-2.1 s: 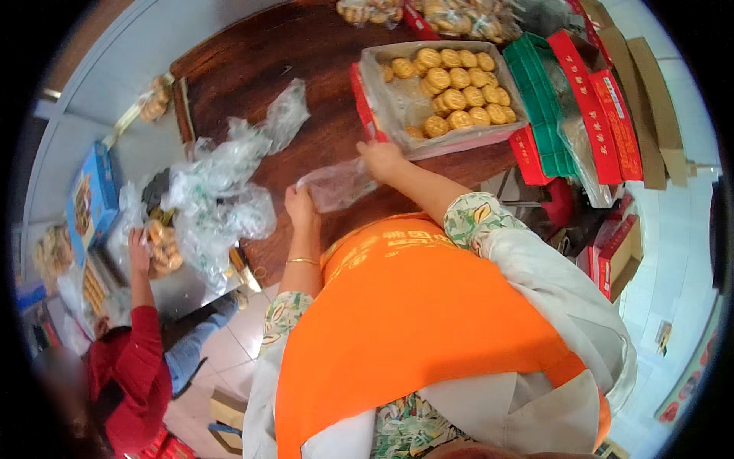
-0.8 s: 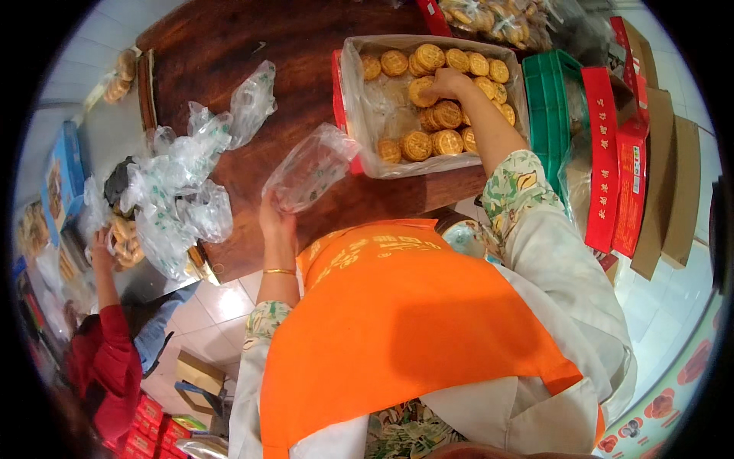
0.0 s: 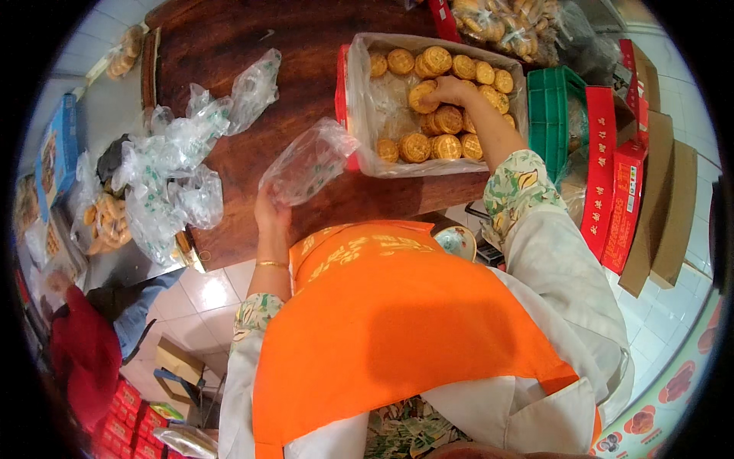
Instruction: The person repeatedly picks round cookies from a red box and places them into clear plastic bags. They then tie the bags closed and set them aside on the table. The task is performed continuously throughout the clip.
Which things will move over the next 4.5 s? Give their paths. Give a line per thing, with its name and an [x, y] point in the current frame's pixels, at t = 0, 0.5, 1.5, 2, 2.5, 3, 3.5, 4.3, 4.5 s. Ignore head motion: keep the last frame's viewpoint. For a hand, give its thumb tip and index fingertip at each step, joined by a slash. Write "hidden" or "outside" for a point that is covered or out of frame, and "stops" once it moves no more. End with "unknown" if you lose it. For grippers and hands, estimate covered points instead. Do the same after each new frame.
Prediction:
clear plastic bag: [307, 163] [309, 161] [311, 161] [303, 183] [292, 176] [286, 178] [280, 168] [276, 176] [278, 177]
stack of round golden cookies: [424, 96] [417, 103] [296, 173] [285, 188] [280, 182] [267, 187] [266, 179] [265, 186] [266, 186]
left hand: [268, 181]/[269, 180] [270, 180]/[271, 180] [272, 182]/[276, 175] [266, 190]/[275, 184] [263, 195]/[252, 187] [248, 187]/[262, 188] [255, 184]/[251, 182] [254, 193]/[238, 187] [255, 192]/[240, 186]
right hand: [423, 106]/[437, 88] [419, 109]/[432, 78] [294, 173]/[288, 164] [281, 203]/[284, 172] [282, 192]/[276, 167] [265, 196]/[268, 173] [259, 190]/[266, 163] [454, 133]/[434, 105] [455, 131]/[432, 107]

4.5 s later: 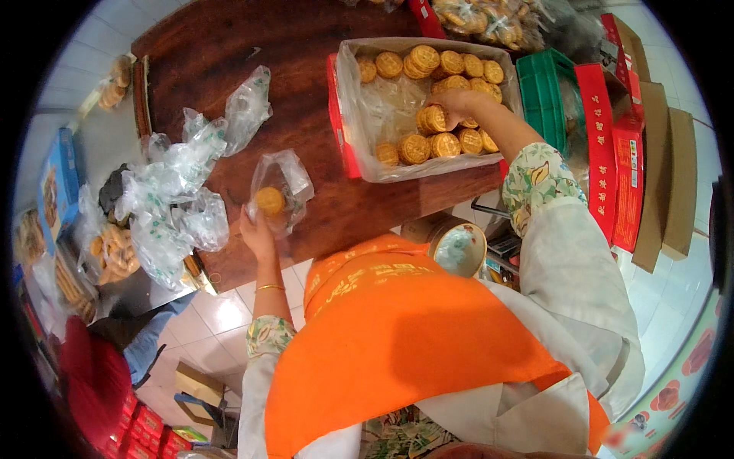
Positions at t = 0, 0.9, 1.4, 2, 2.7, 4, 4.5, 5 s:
clear plastic bag: [281, 192] [279, 184] [275, 190] [274, 194] [282, 186] [273, 171] [290, 175] [296, 170]
stack of round golden cookies: [270, 202] [272, 198] [265, 203] [265, 203] [264, 205] [265, 178] [268, 170] [268, 168]
stack of round golden cookies: [431, 119] [436, 115] [431, 119] [294, 169] [283, 181] [291, 153] stops
left hand: [259, 209]/[244, 204] [273, 202]/[250, 196] [317, 197]/[293, 174] [328, 219]/[320, 198] [252, 212]/[250, 205] [223, 187]/[223, 189] [274, 222]/[272, 223] [270, 210]/[270, 208]
right hand: [453, 127]/[427, 105] [443, 130]/[430, 95] [435, 135]/[430, 96] [290, 180]/[283, 168] [276, 194]/[283, 177] [313, 112]/[309, 109] [348, 180]/[350, 179] [382, 74]/[384, 66]

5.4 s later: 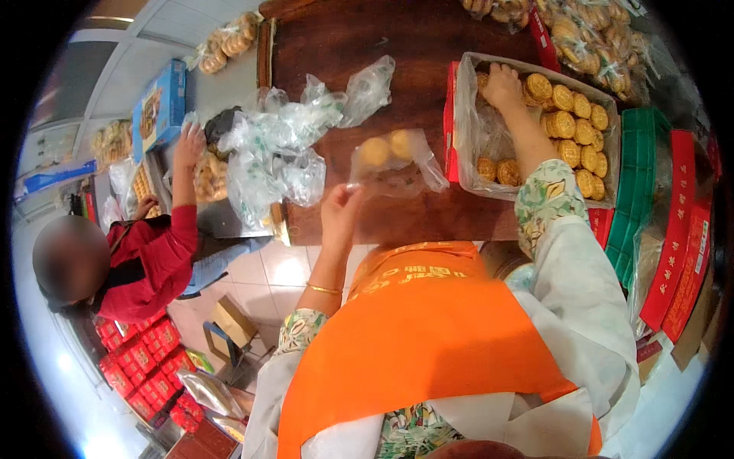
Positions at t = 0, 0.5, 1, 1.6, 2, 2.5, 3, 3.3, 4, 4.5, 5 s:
short stack of round golden cookies: [484, 83] [407, 176] [388, 163] [394, 162] [392, 157] hidden hidden hidden hidden hidden hidden
left hand: [360, 193]/[360, 192] [359, 182]/[354, 179] [358, 192]/[357, 188] [361, 147]/[367, 133] [365, 141]/[370, 134] [370, 198]/[362, 191] [363, 185]/[364, 178] [383, 168]/[383, 148] [373, 153]/[376, 152] [387, 151]/[396, 148] [384, 135]/[388, 135]
right hand: [481, 82]/[493, 71] [414, 173]/[402, 160] [374, 166]/[373, 160] [390, 168]/[391, 154] [389, 151]/[395, 135] [434, 157]/[438, 146] [382, 147]/[379, 151] [379, 176]/[373, 161] [396, 156]/[386, 159] [392, 151]/[396, 148] [391, 157]/[395, 147]

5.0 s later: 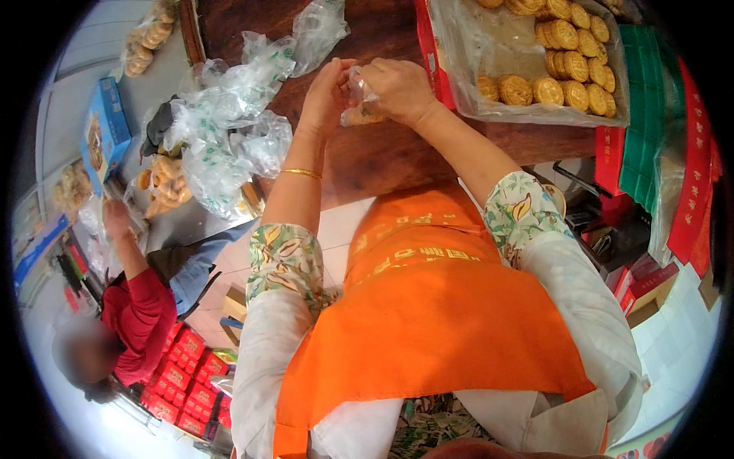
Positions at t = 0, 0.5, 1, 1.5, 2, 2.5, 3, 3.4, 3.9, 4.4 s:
clear plastic bag: [361, 101] [369, 99] [361, 102] [364, 82] [352, 92] [356, 113] [354, 107] [364, 96] [343, 85] [360, 10]
stack of round golden cookies: hidden [387, 91] [380, 90] hidden hidden hidden hidden [378, 78] hidden hidden
left hand: [351, 69]/[356, 69] [314, 84]/[316, 91] [321, 73]/[320, 78] [358, 81]/[357, 74] [351, 107]/[344, 105] [347, 89]/[357, 76] [353, 86]/[356, 80] [345, 85]/[344, 74] [346, 97]/[335, 82] [331, 36]/[340, 16]
right hand: [366, 94]/[368, 81] [409, 120]/[407, 118] [363, 99]/[366, 99] [353, 97]/[345, 86] [358, 99]/[360, 96] [352, 99]/[351, 88] [361, 86]/[360, 80] [388, 90]/[381, 78] [363, 94]/[381, 53] [366, 20]/outside

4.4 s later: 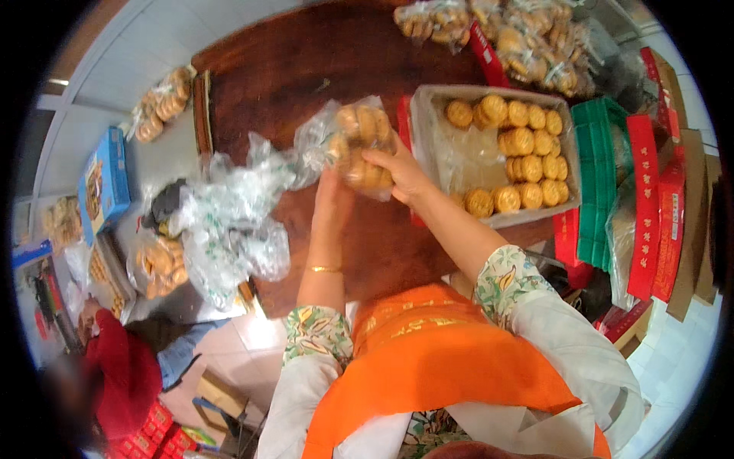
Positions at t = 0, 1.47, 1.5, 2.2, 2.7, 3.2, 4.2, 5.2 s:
clear plastic bag: [360, 143] [465, 55] [463, 54] [473, 60] stops
clear plastic bag: [315, 138] [315, 138] [315, 138] [308, 134] [317, 179] [300, 183] [346, 235] [378, 233]
left hand: [335, 165]/[341, 142] [367, 167]/[356, 144] [366, 166]/[355, 143] [310, 157]/[311, 153] [290, 217]/[298, 215] [245, 252]/[247, 251] [300, 239]/[302, 237] [345, 235]/[347, 235]
right hand: [364, 153]/[369, 124] [465, 64]/[455, 42] [464, 63]/[454, 40] [393, 222]/[391, 206] [347, 184]/[347, 180] [360, 188]/[360, 163] [352, 239]/[354, 197] [496, 97]/[490, 108]

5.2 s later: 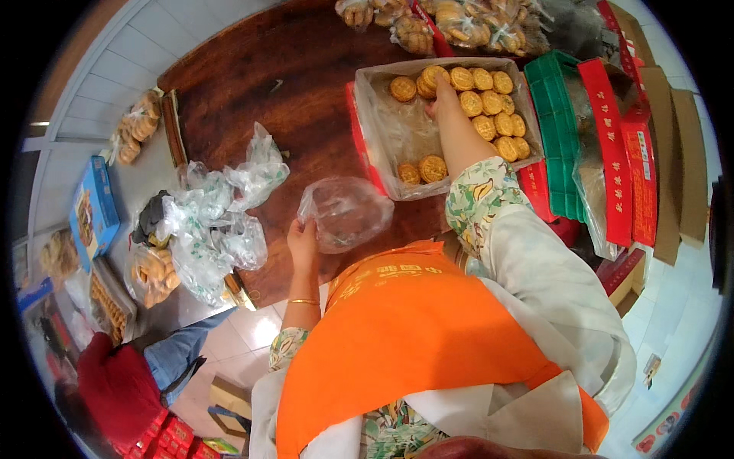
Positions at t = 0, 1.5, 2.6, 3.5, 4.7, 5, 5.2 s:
clear plastic bag: [345, 213] [326, 217] [312, 214] [315, 213] stops
stack of round golden cookies: [431, 81] [314, 225] stops
short stack of round golden cookies: [403, 88] [403, 88] [388, 90] [463, 107] [439, 182] [425, 162] [337, 197]
left hand: [311, 218]/[314, 218] [297, 233]/[300, 228] [293, 231]/[295, 225] [298, 225]/[302, 221] [303, 226]/[305, 224] [302, 225]/[307, 221] [303, 226]/[305, 218]
right hand: [437, 67]/[436, 78] [316, 235]/[310, 214] [382, 85]/[392, 84] [460, 114]/[470, 86] [446, 190]/[423, 158] [435, 172]/[417, 140] [354, 193]/[339, 178]

